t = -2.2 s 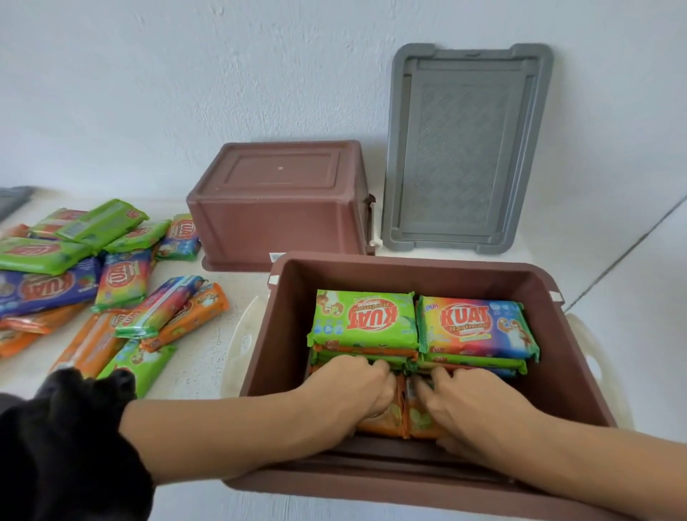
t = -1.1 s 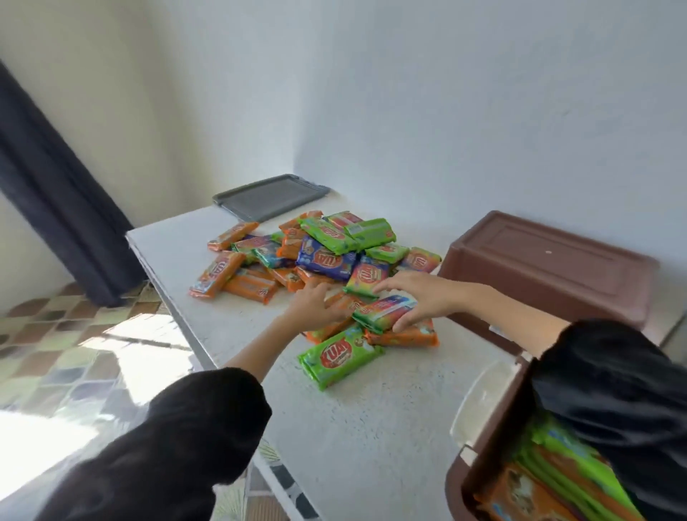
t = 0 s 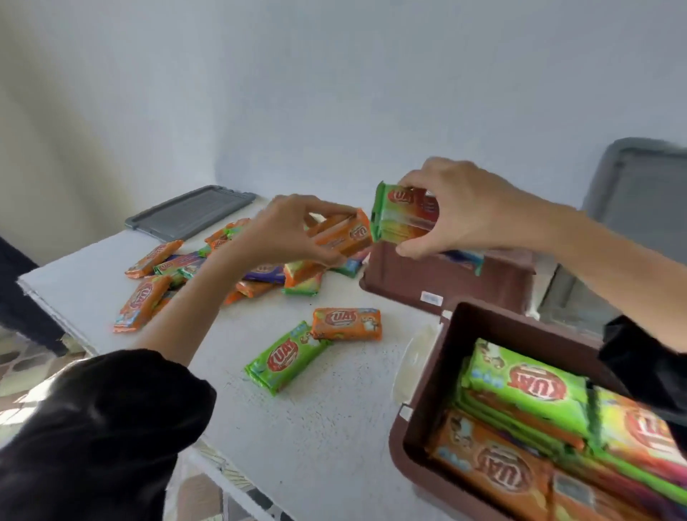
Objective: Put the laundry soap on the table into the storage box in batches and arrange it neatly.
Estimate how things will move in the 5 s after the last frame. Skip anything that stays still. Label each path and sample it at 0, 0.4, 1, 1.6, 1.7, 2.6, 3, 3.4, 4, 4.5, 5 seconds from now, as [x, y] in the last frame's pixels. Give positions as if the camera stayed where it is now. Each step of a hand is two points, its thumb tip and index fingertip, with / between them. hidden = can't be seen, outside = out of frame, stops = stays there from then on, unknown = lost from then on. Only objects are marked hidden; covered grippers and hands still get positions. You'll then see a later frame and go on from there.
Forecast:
orange soap pack: [331, 245] [510, 410] [513, 484] [504, 473] [489, 464] [489, 464] [489, 464] [489, 464] [489, 464] hidden hidden
rainbow soap pack: [419, 220] [673, 455] outside outside outside outside outside outside outside hidden hidden
green soap pack: [287, 357] [287, 357] [287, 357] [287, 357] [287, 357] [297, 351] [297, 340] [375, 259] [535, 466] [525, 475] [505, 454]
orange soap pack: [347, 323] [347, 323] [347, 323] [347, 323] [347, 323] [343, 324] [349, 307] [459, 247] outside outside outside
left hand: [351, 263]/[363, 210] [528, 454]/[596, 402] [512, 492]/[564, 458] [559, 494]/[562, 446] [570, 443]/[572, 415] [310, 362]/[296, 319] [311, 345]/[297, 306] [395, 280]/[401, 219] [532, 499]/[597, 455] [521, 482]/[555, 440] [494, 297]/[506, 265]
right hand: [388, 252]/[389, 191] [608, 483]/[580, 379] outside/[589, 469] [575, 501]/[555, 431] [581, 504]/[571, 435] [342, 351]/[315, 305] [338, 325]/[316, 282] [430, 269]/[412, 191] outside/[586, 427] outside/[563, 440] [534, 329]/[514, 269]

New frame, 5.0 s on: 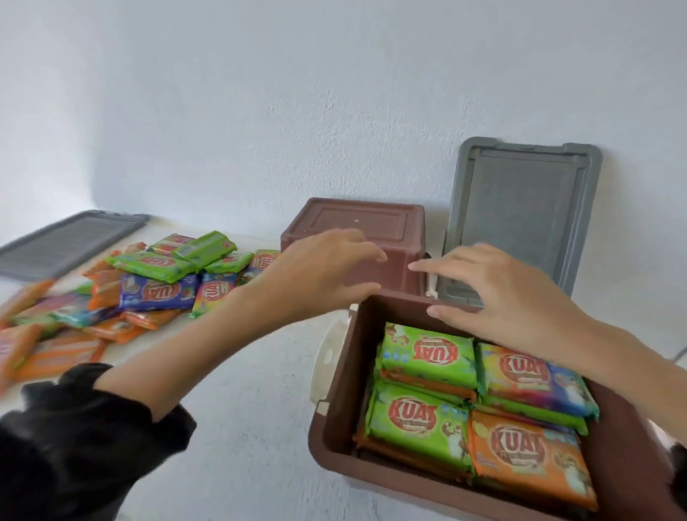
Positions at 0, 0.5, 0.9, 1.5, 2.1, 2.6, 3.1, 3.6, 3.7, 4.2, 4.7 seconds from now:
green soap pack: [152, 265] [152, 265] [162, 269] [164, 267] [332, 255] [439, 421] [436, 424] [420, 419] stops
rainbow soap pack: [214, 293] [214, 293] [207, 291] [237, 291] [423, 260] [544, 442] [539, 446] [528, 435] stops
blue soap pack: [159, 292] [159, 292] [159, 292] [159, 292] [159, 292] [159, 292] [159, 292] [159, 292] [159, 292] [169, 297] [177, 297]
green soap pack: [229, 262] [229, 262] [229, 262] [229, 262] [229, 262] [229, 262] [229, 262] [229, 262] [228, 263] [225, 268] [245, 276]
left hand: [385, 283]/[392, 253] [160, 261]/[154, 234] [175, 277]/[175, 251] [168, 285]/[163, 253] [336, 284]/[354, 231] [455, 446]/[483, 382] [456, 461]/[463, 381] [312, 254]/[312, 235] [253, 248]/[250, 229] [182, 306]/[169, 269] [184, 306]/[169, 268]
right hand: [419, 305]/[397, 255] [234, 260]/[223, 237] [187, 308]/[217, 260] [235, 306]/[219, 267] [423, 299]/[389, 211] [542, 470]/[489, 377] [513, 460]/[472, 381] [347, 273]/[333, 220] [302, 260]/[291, 215] [214, 280]/[222, 267] [234, 292]/[237, 280]

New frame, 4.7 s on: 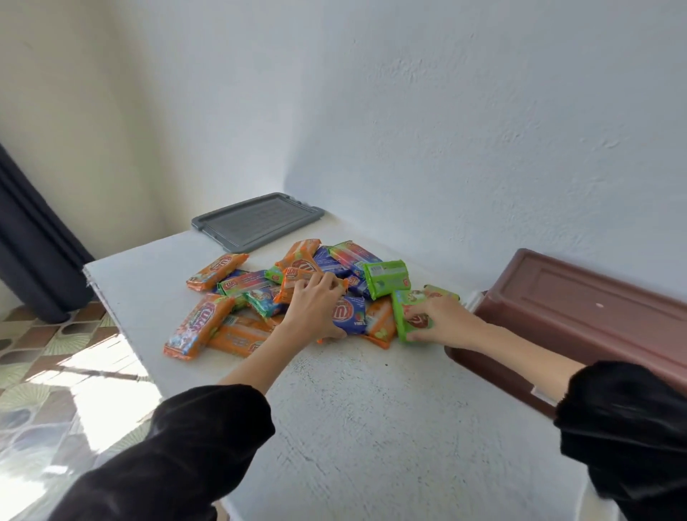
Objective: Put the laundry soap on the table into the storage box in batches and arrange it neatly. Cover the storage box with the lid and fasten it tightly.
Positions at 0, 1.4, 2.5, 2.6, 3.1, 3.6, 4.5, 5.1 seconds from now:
blue soap pack: [341, 313] outside outside outside outside outside outside hidden
green soap pack: [413, 315] outside outside outside outside outside outside hidden
left hand: [349, 328]/[345, 282] outside outside outside outside outside outside outside
right hand: [403, 333]/[405, 317] outside outside outside outside outside outside unknown

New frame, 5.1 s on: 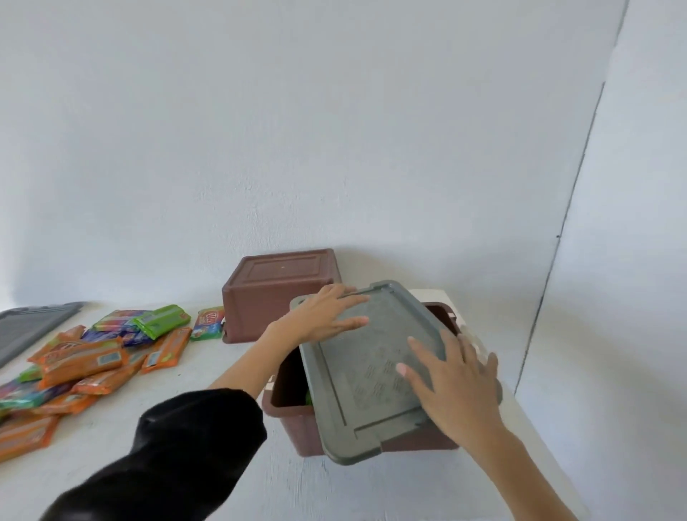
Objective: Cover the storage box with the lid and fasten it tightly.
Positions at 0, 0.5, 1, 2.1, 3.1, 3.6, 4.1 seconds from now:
gray box lid: [386, 365] [378, 350] [381, 341] [379, 349] stops
brown storage box: [370, 414] [370, 414] [370, 414] [370, 414] [370, 414] [370, 414] [384, 427]
left hand: [366, 318]/[368, 295] [352, 350]/[324, 320] [337, 338]/[326, 313] [323, 341]/[313, 313] [299, 339]/[310, 321] [341, 349]/[332, 320] [372, 359]/[366, 339]
right hand: [395, 359]/[405, 334] [437, 325]/[422, 309] [424, 309]/[409, 294] [438, 340]/[425, 311] [436, 331]/[439, 305] [404, 347]/[403, 324] [390, 351]/[386, 329]

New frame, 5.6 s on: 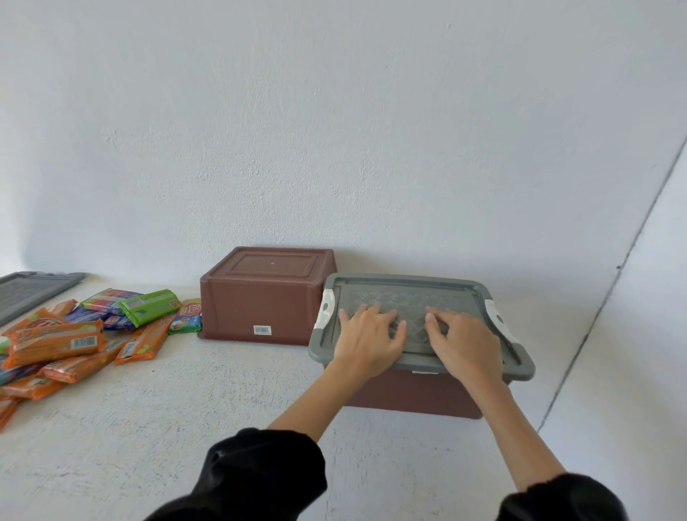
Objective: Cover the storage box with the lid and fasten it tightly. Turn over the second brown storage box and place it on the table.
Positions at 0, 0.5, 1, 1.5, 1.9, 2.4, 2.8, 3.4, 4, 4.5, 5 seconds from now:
gray box lid: [413, 319] [421, 312] [422, 314] [422, 317] [420, 315] [431, 323] [426, 316] [405, 283] [401, 276] stops
brown storage box: [413, 385] [423, 376] [420, 381] [420, 386] [421, 379] [426, 385] [422, 376] [404, 332] [401, 325] [395, 318] [395, 318]
left hand: [402, 318]/[393, 319] [418, 313]/[399, 339] [427, 322]/[411, 332] [401, 339]/[419, 324] [365, 323]/[352, 304] [375, 330]/[358, 305] [368, 320]/[355, 298] [347, 275]/[348, 280] [345, 271]/[347, 270] [234, 252]/[236, 242] [233, 257]/[233, 252]
right hand: [431, 312]/[427, 310] [443, 304]/[439, 308] [426, 332]/[423, 322] [434, 344]/[428, 350] [468, 313]/[489, 296] [501, 335]/[509, 319] [497, 327]/[507, 314] [452, 286]/[469, 274] [449, 281]/[466, 268] [317, 258]/[332, 245] [280, 258]/[302, 250]

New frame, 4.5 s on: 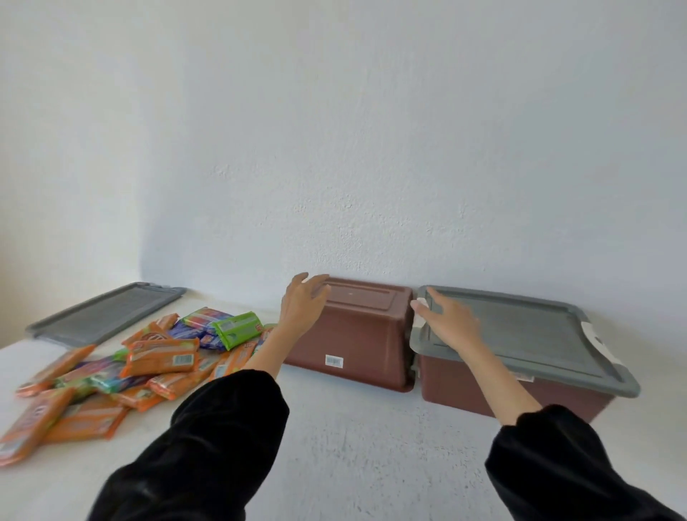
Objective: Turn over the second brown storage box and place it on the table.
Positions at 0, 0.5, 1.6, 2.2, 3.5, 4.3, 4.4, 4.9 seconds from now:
smaller brown storage box: [349, 331] [347, 330] [326, 439] [368, 516] [355, 513] [352, 503] outside outside
left hand: [327, 287]/[328, 276] [321, 289]/[319, 283] [282, 373]/[276, 346] [319, 429]/[306, 383] [232, 384]/[243, 331] [271, 411]/[256, 337] [243, 445]/[240, 367] [216, 454]/[252, 401]
right hand: [413, 301]/[427, 287] [368, 295]/[390, 288] [366, 398]/[389, 369] [426, 466]/[455, 416] [519, 452]/[547, 415] [488, 483]/[499, 449] outside/[476, 489] outside/[515, 498]

